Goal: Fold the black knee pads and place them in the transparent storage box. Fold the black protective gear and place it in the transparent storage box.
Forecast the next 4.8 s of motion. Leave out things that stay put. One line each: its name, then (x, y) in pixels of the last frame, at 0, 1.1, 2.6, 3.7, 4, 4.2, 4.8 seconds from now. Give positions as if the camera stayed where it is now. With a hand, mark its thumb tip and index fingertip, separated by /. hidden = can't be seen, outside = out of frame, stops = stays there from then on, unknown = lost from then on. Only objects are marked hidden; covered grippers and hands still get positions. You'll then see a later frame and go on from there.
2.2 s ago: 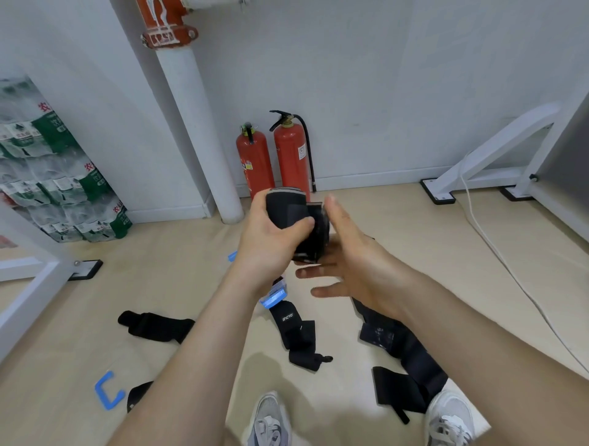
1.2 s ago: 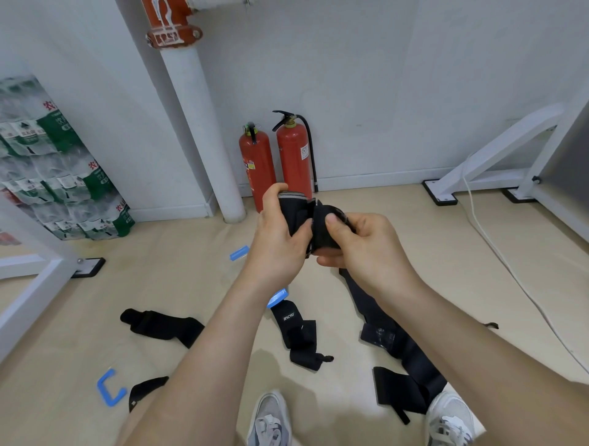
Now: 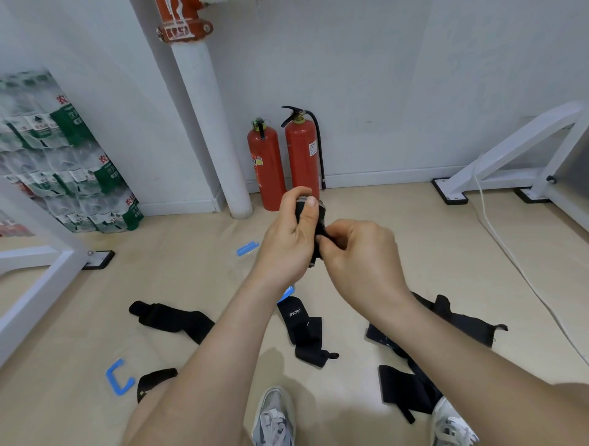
black wrap with grey edging: (315, 230) (315, 253) (338, 280) stops
black XUEYING wrist wrap: (437, 361) (437, 361) (411, 346) (397, 273) (291, 279) (249, 315) (273, 330)
black XUEYING wrist wrap: (177, 320) (177, 320) (177, 320) (177, 320) (177, 320) (177, 320) (181, 286)
wide black strap with loop: (403, 384) (403, 384) (372, 396) (347, 395) (340, 398) stops
left hand: (314, 194)/(316, 188) (333, 240)/(308, 246) (380, 350)/(359, 334) (331, 361)/(336, 365) (262, 361)/(270, 358) (224, 375)/(225, 358) (233, 343)/(233, 345)
right hand: (322, 235)/(324, 257) (334, 256)/(328, 257) (393, 369)/(384, 366) (401, 270)/(395, 251) (296, 261)/(291, 255) (267, 327)/(254, 309) (283, 319)/(271, 317)

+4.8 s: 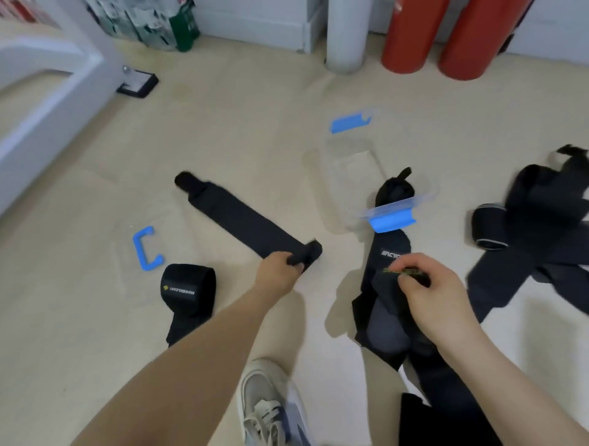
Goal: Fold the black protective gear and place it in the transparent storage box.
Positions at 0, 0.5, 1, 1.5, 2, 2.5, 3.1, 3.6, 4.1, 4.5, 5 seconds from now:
black XUEYING wrist wrap: (394, 303) outside hidden hidden hidden hidden hidden hidden hidden hidden hidden
black XUEYING wrist wrap: (247, 223) (262, 106) (348, 354) (327, 299) (358, 355) hidden outside (509, 321) outside outside outside
right hand: (405, 279)/(387, 269) (447, 298)/(303, 383) unknown

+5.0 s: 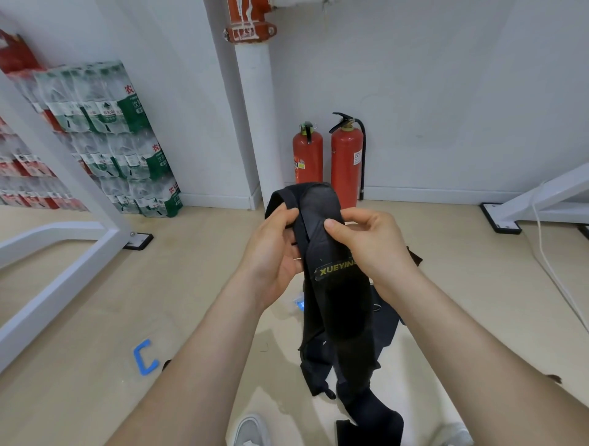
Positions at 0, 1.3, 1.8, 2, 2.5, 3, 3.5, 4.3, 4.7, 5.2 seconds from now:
black XUEYING wrist wrap: (341, 280) (330, 285) (341, 303) (329, 296) (323, 316) (351, 256) (320, 261) (332, 254) (326, 254) (322, 251)
black XUEYING wrist wrap: (294, 216) (292, 202) (313, 203) (294, 201) (309, 311) (345, 265) (311, 257) (323, 250) (319, 258) (314, 256)
left hand: (300, 213)/(314, 202) (314, 194)/(325, 221) (334, 211)/(333, 213) (304, 207)/(300, 216) (325, 221)/(322, 177) (347, 233)/(356, 245) (292, 211)/(297, 202) (313, 226)/(321, 226) (307, 225)/(311, 220) (311, 224)/(313, 214)
right hand: (326, 218)/(329, 208) (329, 210)/(322, 213) (344, 192)/(345, 218) (328, 218)/(344, 195) (312, 253)/(301, 234) (368, 205)/(355, 217) (320, 242)/(325, 194) (330, 250)/(324, 218) (388, 222)/(363, 194) (333, 231)/(324, 209)

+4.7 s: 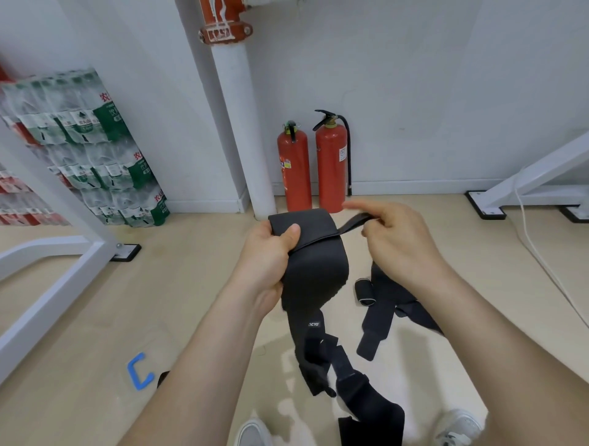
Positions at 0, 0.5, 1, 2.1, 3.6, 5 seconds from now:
black XUEYING wrist wrap: (315, 253) (310, 250) (307, 257) (311, 241) (306, 235) (305, 237)
black XUEYING wrist wrap: (308, 257) (303, 256) (298, 266) (304, 251) (300, 240) (300, 245)
left hand: (294, 225)/(297, 219) (298, 224)/(299, 214) (305, 220)/(300, 216) (280, 276)/(293, 249) (291, 242)/(286, 244) (292, 245)/(286, 237)
right hand: (374, 216)/(347, 190) (319, 229)/(309, 208) (326, 229)/(312, 216) (312, 249)/(334, 187) (309, 258)/(321, 191) (311, 253)/(325, 196)

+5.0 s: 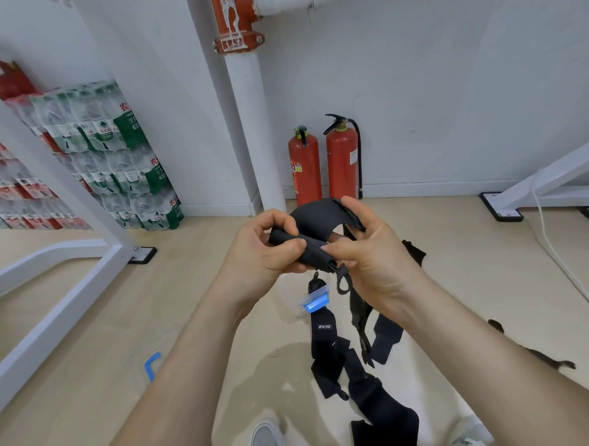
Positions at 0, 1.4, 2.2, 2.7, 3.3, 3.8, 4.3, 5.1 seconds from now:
black XUEYING wrist wrap: (318, 239) (322, 233) (321, 251) (311, 239) (318, 248) (316, 243) (312, 243) (319, 236)
left hand: (305, 246)/(299, 239) (305, 253)/(299, 245) (313, 281)/(316, 256) (303, 248)/(298, 241) (313, 269)/(316, 244) (312, 234)/(306, 246) (295, 239)/(288, 234) (322, 246)/(306, 235)
right hand: (324, 255)/(337, 199) (327, 249)/(346, 186) (320, 263)/(320, 219) (320, 250)/(332, 205) (322, 245)/(319, 213) (324, 245)/(332, 205) (318, 255)/(322, 210) (324, 249)/(322, 198)

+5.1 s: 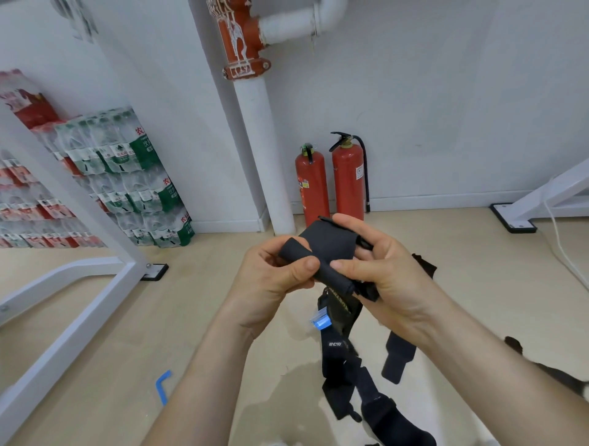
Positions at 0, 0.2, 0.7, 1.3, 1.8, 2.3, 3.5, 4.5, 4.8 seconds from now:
black XUEYING wrist wrap: (326, 257) (326, 253) (326, 261) (325, 267) (325, 268) (328, 271) (354, 280) (309, 288) (329, 274)
black XUEYING wrist wrap: (322, 264) (321, 260) (320, 265) (319, 272) (319, 271) (321, 273) (348, 284) (304, 295) (323, 278)
left hand: (328, 269)/(313, 257) (319, 250)/(306, 247) (315, 260)/(316, 252) (314, 273)/(308, 254) (313, 260)/(309, 253) (308, 254)/(316, 246) (347, 286)/(349, 263) (300, 261)/(309, 245) (297, 269)/(315, 249)
right hand: (330, 270)/(328, 219) (331, 265)/(330, 218) (329, 271)/(326, 227) (328, 278)/(323, 233) (333, 266)/(320, 241) (313, 291)/(307, 269) (350, 256)/(345, 268) (318, 293)/(301, 270) (343, 263)/(331, 252)

